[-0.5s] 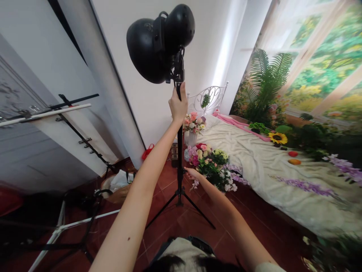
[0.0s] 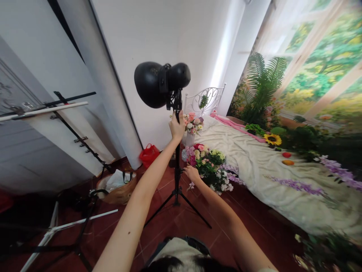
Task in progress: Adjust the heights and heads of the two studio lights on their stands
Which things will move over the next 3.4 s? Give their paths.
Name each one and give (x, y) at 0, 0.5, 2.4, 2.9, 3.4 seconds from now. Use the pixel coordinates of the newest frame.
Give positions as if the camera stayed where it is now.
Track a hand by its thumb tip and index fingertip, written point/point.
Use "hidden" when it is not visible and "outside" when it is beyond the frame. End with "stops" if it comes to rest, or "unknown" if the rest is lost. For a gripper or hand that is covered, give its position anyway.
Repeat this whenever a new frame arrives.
black dome-reflector lamp on tripod stand: (166, 85) (170, 135) (167, 152) stops
left hand: (181, 113)/(182, 111) (181, 149)/(179, 150) (181, 163)/(177, 164) stops

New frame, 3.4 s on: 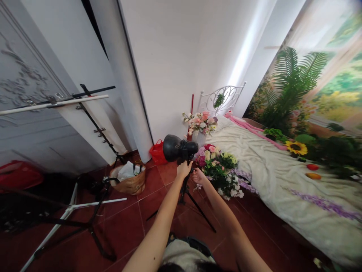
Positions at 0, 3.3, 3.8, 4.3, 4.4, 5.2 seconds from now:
black dome-reflector lamp on tripod stand: (182, 150) (239, 233) stops
left hand: (192, 162)/(189, 162) outside unknown

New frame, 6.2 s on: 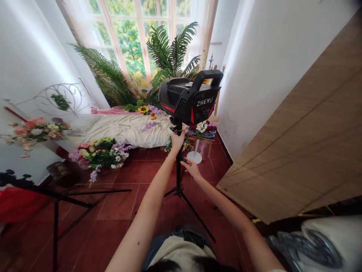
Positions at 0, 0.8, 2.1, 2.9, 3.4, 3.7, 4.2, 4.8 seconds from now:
black and red ZHEYU studio light on tripod stand: (188, 100) (189, 99) (192, 12) (181, 58) (180, 59) stops
left hand: (185, 129)/(184, 133) (185, 128)/(183, 135) (184, 152)/(182, 149) (183, 147)/(182, 153) stops
right hand: (182, 162)/(183, 159) (184, 162)/(183, 158) (175, 126)/(177, 126) (174, 87)/(172, 83) (183, 155)/(184, 153) (182, 163)/(183, 158) (184, 159)/(184, 163) (183, 161)/(186, 161)

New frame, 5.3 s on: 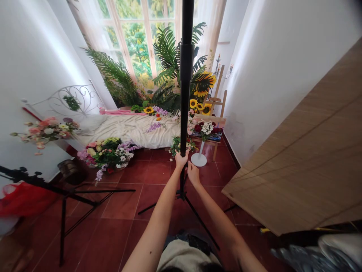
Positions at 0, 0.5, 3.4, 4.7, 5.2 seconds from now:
black dome-reflector lamp on tripod stand: (17, 175) (17, 175) (17, 175) outside outside
left hand: (188, 151)/(186, 157) (188, 151)/(186, 157) outside outside outside
right hand: (189, 162)/(187, 169) (188, 163)/(187, 167) (94, 173)/(95, 179) unknown

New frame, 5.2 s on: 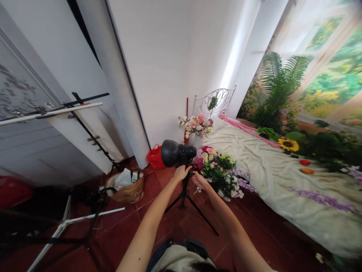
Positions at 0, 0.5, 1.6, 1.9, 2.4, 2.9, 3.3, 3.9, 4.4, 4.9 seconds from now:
black dome-reflector lamp on tripod stand: (180, 154) (179, 153) (179, 153) (179, 153) (180, 154) (182, 100) (192, 32) (192, 32) (193, 36) (193, 38)

